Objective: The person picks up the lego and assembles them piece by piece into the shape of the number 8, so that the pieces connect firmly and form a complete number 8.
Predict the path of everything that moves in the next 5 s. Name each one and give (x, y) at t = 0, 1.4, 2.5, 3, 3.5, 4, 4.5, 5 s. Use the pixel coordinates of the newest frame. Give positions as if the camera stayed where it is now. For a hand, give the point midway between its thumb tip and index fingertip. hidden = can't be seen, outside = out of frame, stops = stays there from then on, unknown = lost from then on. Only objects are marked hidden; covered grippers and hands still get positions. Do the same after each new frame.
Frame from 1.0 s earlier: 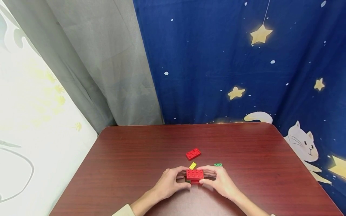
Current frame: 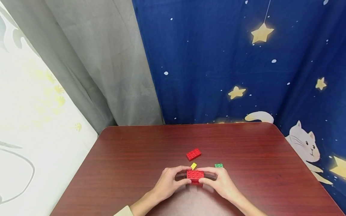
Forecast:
left hand: (189, 176) (189, 176) (189, 177) (189, 177) (189, 177) (189, 177) (189, 177) (188, 170)

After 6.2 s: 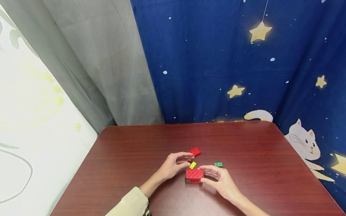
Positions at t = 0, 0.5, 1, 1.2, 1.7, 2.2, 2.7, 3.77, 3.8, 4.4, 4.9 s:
small yellow lego brick: (193, 165) (193, 165) (193, 165) (193, 165) (193, 166) (192, 164) (189, 163) (187, 168) (187, 169) (187, 171) (187, 172)
left hand: (189, 161) (191, 164) (192, 165) (192, 166) (192, 167) (192, 166) (188, 163) (188, 170) (188, 170) (188, 173) (188, 173)

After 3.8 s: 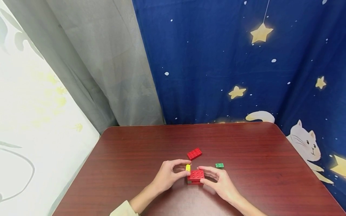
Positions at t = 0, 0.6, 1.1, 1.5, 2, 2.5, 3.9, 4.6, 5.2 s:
right hand: (196, 174) (196, 175) (196, 175) (196, 175) (196, 175) (196, 175) (196, 175) (203, 168) (214, 162)

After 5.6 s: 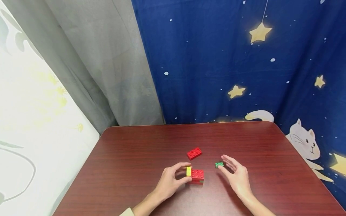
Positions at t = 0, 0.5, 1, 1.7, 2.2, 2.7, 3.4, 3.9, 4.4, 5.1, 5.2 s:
right hand: (218, 161) (218, 163) (215, 163) (215, 164) (215, 164) (213, 164) (214, 164) (214, 164) (214, 163) (210, 162) (210, 162)

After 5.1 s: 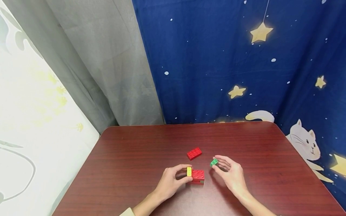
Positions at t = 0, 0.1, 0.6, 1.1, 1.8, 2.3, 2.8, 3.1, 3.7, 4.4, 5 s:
small green lego brick: (214, 163) (214, 163) (211, 164) (208, 166) (204, 170) stops
right hand: (210, 162) (210, 162) (206, 163) (204, 166) (199, 171) (198, 172) stops

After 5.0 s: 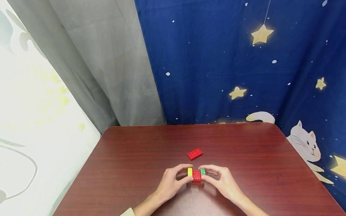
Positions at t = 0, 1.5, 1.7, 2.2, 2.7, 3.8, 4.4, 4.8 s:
left hand: (191, 174) (190, 174) (191, 174) (190, 175) (191, 176) (188, 155) (189, 152) (191, 155)

